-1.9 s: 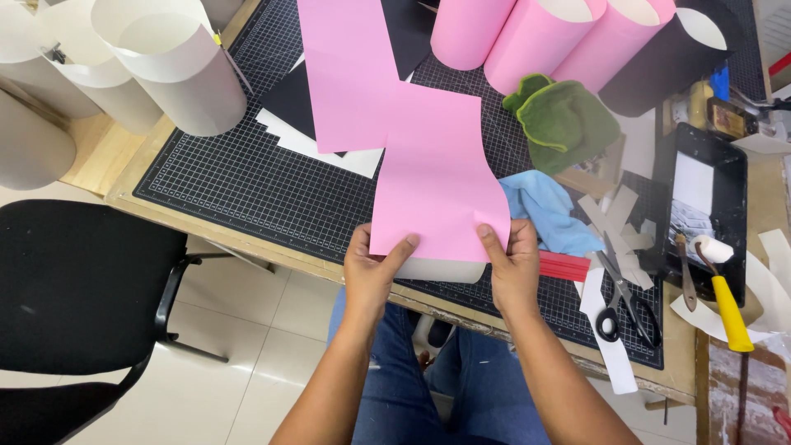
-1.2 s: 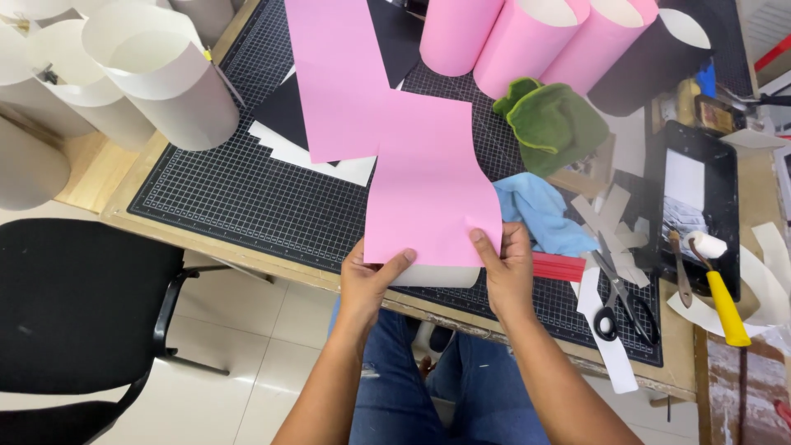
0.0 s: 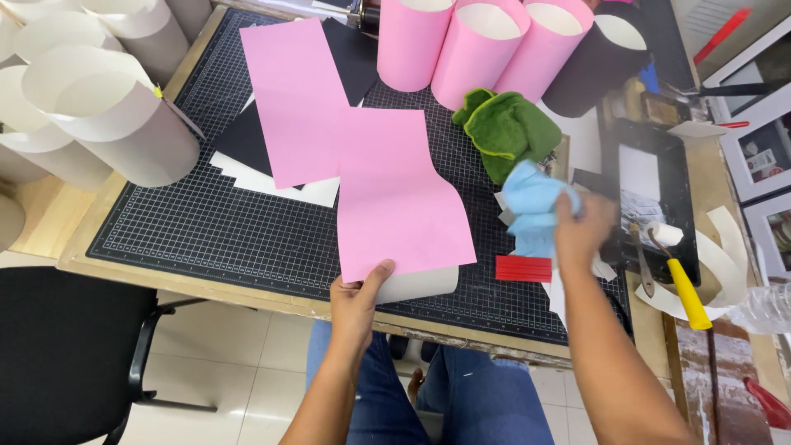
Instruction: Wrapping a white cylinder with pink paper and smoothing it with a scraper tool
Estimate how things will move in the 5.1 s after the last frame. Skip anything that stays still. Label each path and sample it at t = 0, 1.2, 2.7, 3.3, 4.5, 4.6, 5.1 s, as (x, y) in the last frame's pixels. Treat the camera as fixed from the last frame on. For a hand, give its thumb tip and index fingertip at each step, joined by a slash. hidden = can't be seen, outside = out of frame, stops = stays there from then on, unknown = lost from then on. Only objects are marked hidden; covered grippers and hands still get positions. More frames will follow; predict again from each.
pink paper sheet: (398, 198) (425, 216) (424, 210) (424, 213) (431, 216) (430, 213) (421, 217)
white cardboard cylinder: (418, 284) (449, 305) (426, 304) (409, 309) (478, 298) (434, 297) (430, 302)
light blue cloth: (534, 208) (518, 343) (485, 305) (438, 294) (441, 359) (470, 374) (512, 305)
left hand: (393, 263)/(386, 261) (429, 286)/(421, 282) (421, 273)/(422, 280) (441, 318)/(440, 306) (443, 320)/(457, 297) (437, 320)/(449, 298) (453, 309)/(452, 291)
right hand: (561, 197)/(571, 202) (495, 281)/(500, 282) (498, 266)/(511, 248) (407, 290)/(415, 252) (447, 318)/(434, 288) (479, 315)/(474, 293) (503, 277)/(516, 239)

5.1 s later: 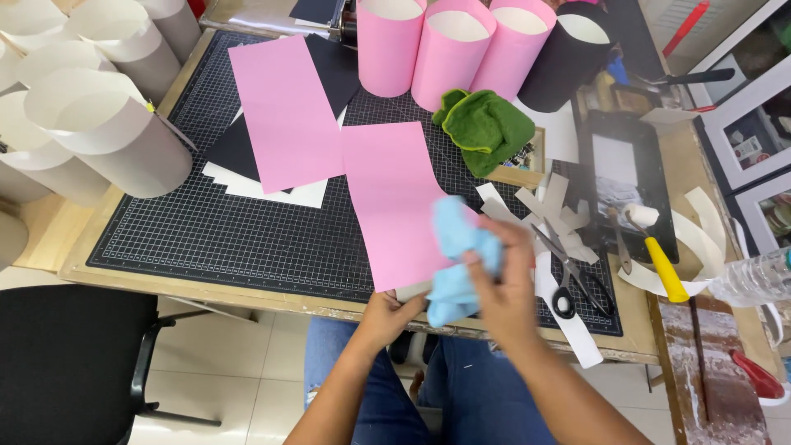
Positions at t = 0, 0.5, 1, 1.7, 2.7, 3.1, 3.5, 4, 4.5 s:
pink paper sheet: (400, 210) (399, 205) (408, 206) (409, 223) (403, 225) (402, 235) (391, 231) (383, 223) (392, 216)
white cardboard cylinder: (414, 290) (450, 291) (481, 291) (436, 314) (399, 291) (383, 281) (380, 273) (377, 271) (374, 268)
light blue cloth: (460, 260) (420, 272) (403, 286) (456, 283) (431, 288) (437, 275) (434, 286) (407, 284) (444, 259)
left hand: (436, 296)/(435, 279) (433, 308)/(432, 304) (428, 320)/(428, 309) (439, 317)/(429, 288) (431, 322)/(433, 303) (428, 314)/(427, 297) (423, 304)/(420, 291) (428, 297)/(423, 290) (430, 294)/(423, 297)
right hand: (472, 253)/(483, 218) (412, 257)/(416, 226) (393, 269)/(402, 228) (428, 241)/(434, 221) (385, 247)/(379, 233) (383, 244)/(378, 238) (385, 257)/(379, 231) (396, 269)/(395, 228) (431, 235)/(434, 201)

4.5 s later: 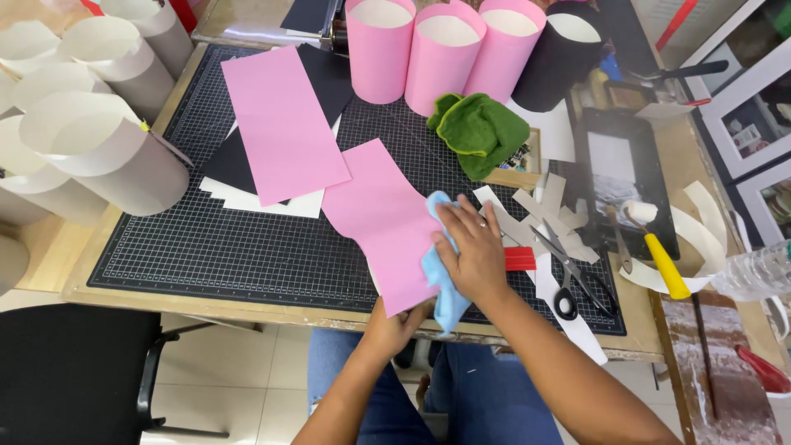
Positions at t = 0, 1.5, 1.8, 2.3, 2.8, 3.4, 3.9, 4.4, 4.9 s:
pink paper sheet: (389, 225) (393, 221) (398, 217) (392, 220) (388, 219) (382, 223) (387, 232) (373, 235) (362, 234)
white cardboard cylinder: (374, 277) (388, 268) (392, 270) (388, 272) (440, 281) (439, 278) (439, 275) (429, 271) (415, 262)
light blue cloth: (442, 266) (464, 258) (456, 271) (474, 258) (490, 259) (436, 269) (483, 229) (530, 207) (530, 207)
red plastic scraper: (519, 258) (519, 258) (519, 258) (519, 258) (519, 258) (519, 258) (519, 258) (486, 259) (493, 249)
left hand: (431, 301)/(424, 304) (443, 291)/(449, 289) (445, 282)/(447, 289) (445, 288)/(449, 288) (433, 298)/(433, 298) (436, 291)/(434, 276) (435, 287)/(429, 281) (428, 284)/(417, 270) (405, 283)/(396, 263)
right hand: (429, 242)/(430, 208) (445, 237)/(442, 206) (430, 252)/(433, 208) (453, 237)/(463, 198) (503, 230)/(489, 214) (409, 268)/(408, 228) (471, 206)/(478, 184) (476, 267)/(480, 241) (482, 269)/(488, 234)

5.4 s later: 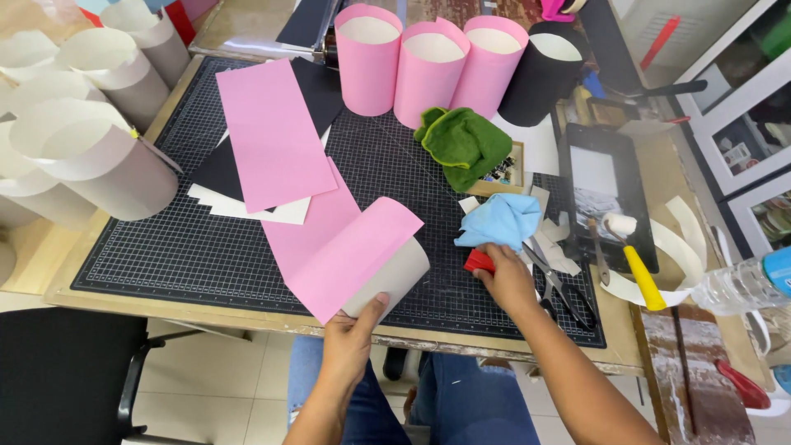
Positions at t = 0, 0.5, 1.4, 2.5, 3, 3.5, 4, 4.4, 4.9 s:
pink paper sheet: (340, 244) (354, 248) (359, 244) (361, 236) (393, 233) (395, 226) (395, 227) stops
white cardboard cylinder: (393, 274) (417, 289) (417, 287) (369, 291) (434, 298) (376, 283) (383, 285) (442, 315) (433, 308)
red plastic scraper: (480, 261) (442, 238) (431, 248) (405, 286) (445, 257) (411, 293) (418, 265) (429, 245) (449, 276)
left hand: (383, 296)/(379, 277) (424, 300)/(428, 296) (425, 295)/(428, 286) (430, 307)/(436, 296) (430, 312)/(426, 291) (428, 307)/(432, 295) (439, 301)/(438, 308) (431, 325)/(433, 305) (429, 314)/(428, 291)
right hand: (477, 272)/(480, 252) (441, 250)/(443, 228) (441, 269)/(420, 257) (423, 291)/(406, 279) (454, 270)/(436, 265) (428, 296)/(414, 286) (427, 274)/(418, 266) (438, 252)/(433, 243) (459, 278)/(451, 272)

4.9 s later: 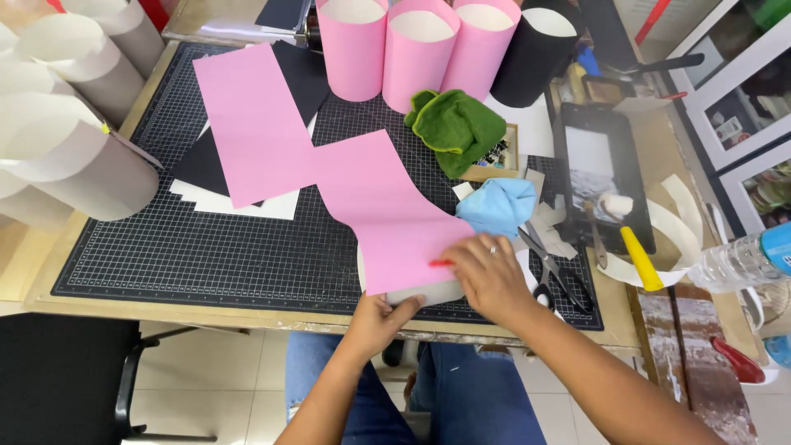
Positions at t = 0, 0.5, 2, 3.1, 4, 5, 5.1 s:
pink paper sheet: (389, 216) (387, 214) (388, 221) (410, 259) (388, 255) (373, 240) (367, 239)
white cardboard cylinder: (426, 293) (428, 291) (429, 294) (382, 290) (365, 301) (358, 287) (357, 289)
red plastic scraper: (441, 262) (449, 252) (448, 252) (424, 237) (397, 241) (388, 254) (380, 241)
left hand: (422, 299)/(420, 277) (418, 298)/(417, 277) (422, 298)/(412, 282) (416, 342)/(402, 343) (413, 335)/(405, 331) (410, 313)/(404, 300) (409, 312)/(403, 298)
right hand: (452, 263)/(443, 256) (458, 259)/(452, 253) (457, 253)/(446, 247) (429, 238)/(422, 234) (399, 245)/(396, 237) (394, 252)/(388, 246) (384, 245)/(382, 236)

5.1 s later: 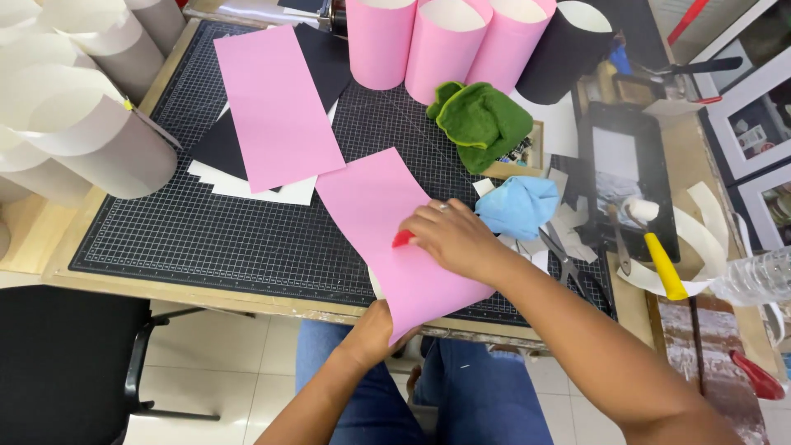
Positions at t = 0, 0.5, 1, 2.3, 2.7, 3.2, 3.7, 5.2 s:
pink paper sheet: (389, 235) (392, 233) (390, 231) (390, 221) (389, 219) (389, 217) (392, 208) (388, 202)
white cardboard cylinder: (376, 284) hidden hidden (433, 282) (437, 274) (457, 237) (459, 233) (432, 260)
red plastic scraper: (403, 237) (441, 169) (470, 220) (439, 243) (445, 236) (432, 254) (419, 266) (462, 229)
left hand: (428, 310)/(421, 296) (426, 310)/(419, 292) (444, 304)/(441, 288) (436, 291)/(428, 270) (441, 289)/(440, 276) (437, 283)/(448, 267) (435, 280)/(441, 281) (425, 251)/(426, 251)
right hand: (408, 242)/(404, 233) (431, 186)/(432, 163) (466, 247)/(466, 225) (442, 259)/(438, 235) (441, 252)/(434, 234) (431, 261)/(428, 246) (427, 266)/(423, 251) (455, 237)/(464, 216)

